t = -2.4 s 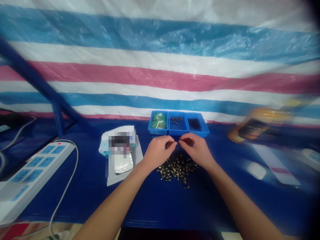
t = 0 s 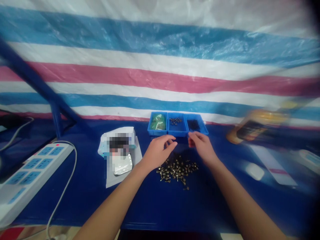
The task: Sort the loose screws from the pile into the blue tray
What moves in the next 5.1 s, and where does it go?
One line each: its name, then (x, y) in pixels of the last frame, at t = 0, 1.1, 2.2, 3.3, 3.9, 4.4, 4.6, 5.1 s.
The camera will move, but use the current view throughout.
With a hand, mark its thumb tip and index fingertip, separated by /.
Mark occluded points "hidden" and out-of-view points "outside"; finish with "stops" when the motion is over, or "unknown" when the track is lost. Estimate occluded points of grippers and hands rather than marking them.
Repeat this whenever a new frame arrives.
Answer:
small black screw: hidden hidden hidden (176, 142) (177, 140) (183, 137) (192, 130) hidden
left hand: (176, 143)/(178, 140) (168, 151)/(171, 153) (167, 151)/(171, 153) (177, 147)/(177, 147) (175, 144)/(176, 146) (175, 145)/(175, 146) (175, 145)/(175, 147) (176, 148)/(175, 151)
right hand: (189, 133)/(191, 140) (178, 153)/(174, 154) (179, 150)/(179, 151) (178, 142)/(175, 144) (178, 140)/(178, 141) (185, 135)/(185, 138) (193, 129)/(193, 138) (180, 144)/(177, 143)

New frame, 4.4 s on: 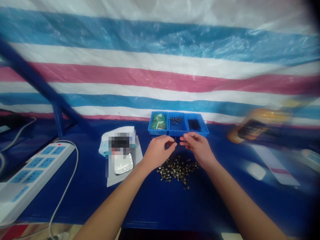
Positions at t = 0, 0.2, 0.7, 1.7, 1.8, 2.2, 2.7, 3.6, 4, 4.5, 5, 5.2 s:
small black screw: (183, 136) (192, 130) hidden hidden hidden hidden hidden hidden hidden hidden hidden hidden
small black screw: hidden hidden hidden hidden hidden (175, 143) (186, 137) hidden hidden hidden hidden hidden
left hand: (175, 144)/(175, 146) (175, 145)/(175, 147) (176, 148)/(176, 151) (168, 150)/(169, 151) (168, 150)/(169, 152) (173, 143)/(175, 145) (172, 144)/(173, 143) (170, 152)/(171, 153) (171, 149)/(173, 151) (172, 150)/(172, 151) (171, 149)/(170, 150) (170, 148)/(170, 149)
right hand: (185, 134)/(185, 137) (193, 128)/(194, 138) (180, 143)/(177, 143) (185, 137)/(186, 135) (183, 140)/(182, 138) (177, 145)/(176, 146) (187, 135)/(188, 143) (181, 144)/(178, 143) (176, 151)/(174, 151) (177, 149)/(175, 151) (178, 149)/(176, 151) (180, 149)/(178, 150)

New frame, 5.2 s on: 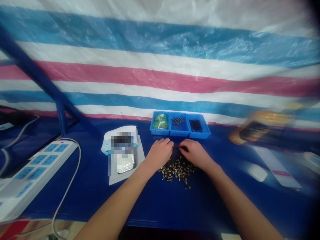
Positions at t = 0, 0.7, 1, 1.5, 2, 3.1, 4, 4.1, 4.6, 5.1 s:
small black screw: (178, 148) (188, 136) hidden hidden hidden hidden hidden hidden hidden hidden
left hand: (172, 148)/(172, 149) (170, 148)/(172, 149) (172, 146)/(174, 148) (179, 143)/(178, 142) (177, 140)/(176, 140) (178, 140)/(176, 141) (177, 139)/(175, 138) (178, 139)/(175, 138) (178, 138)/(176, 139) (178, 139)/(179, 143)
right hand: (181, 149)/(179, 150) (188, 136)/(192, 145) (189, 136)/(190, 131) (181, 143)/(179, 141) (185, 139)/(183, 136) unknown

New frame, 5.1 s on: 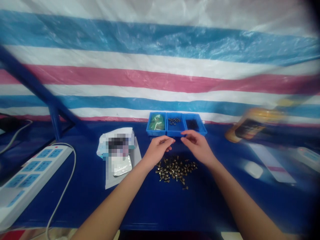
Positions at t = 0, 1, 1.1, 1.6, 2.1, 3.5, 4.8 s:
small black screw: hidden hidden hidden hidden (173, 152) (185, 135) hidden
left hand: (174, 139)/(175, 143) (174, 144)/(175, 144) (174, 145)/(177, 145) (170, 141)/(172, 142) (164, 154)/(169, 152) (169, 149)/(170, 153) (170, 149)/(169, 151)
right hand: (183, 138)/(182, 135) (178, 140)/(180, 146) (177, 142)/(179, 147) (194, 130)/(199, 125) (176, 154)/(171, 153) (184, 135)/(185, 143) (177, 150)/(172, 151)

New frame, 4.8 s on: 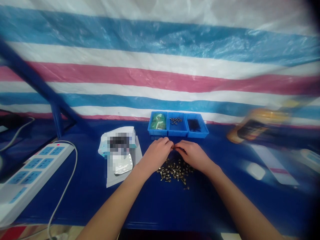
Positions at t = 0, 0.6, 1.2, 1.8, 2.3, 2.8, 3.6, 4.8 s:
left hand: (171, 148)/(171, 150) (170, 147)/(170, 149) (173, 146)/(174, 148) (174, 140)/(175, 140) (164, 138)/(165, 138) (171, 159)/(166, 154) (170, 156)/(169, 157) (176, 145)/(177, 141)
right hand: (178, 150)/(174, 151) (183, 145)/(175, 142) unknown

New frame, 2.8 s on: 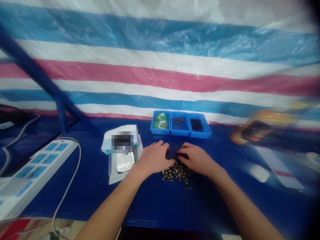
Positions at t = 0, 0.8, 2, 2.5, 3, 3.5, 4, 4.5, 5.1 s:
small black screw: hidden hidden (180, 140) (191, 130) (191, 134) (190, 134) (201, 128) hidden hidden
left hand: (173, 159)/(168, 153) (172, 155)/(171, 156) (178, 144)/(179, 141) (179, 145)/(179, 148) (182, 148)/(182, 152) (182, 149)/(182, 152) (182, 149)/(181, 152) (179, 146)/(179, 147) (180, 147)/(179, 146)
right hand: (180, 157)/(176, 155) (180, 153)/(179, 154) (183, 142)/(180, 143) (193, 134)/(193, 129) (194, 132)/(195, 135) (191, 136)/(190, 133) (200, 127)/(200, 136) (182, 146)/(179, 146) (183, 143)/(184, 143)

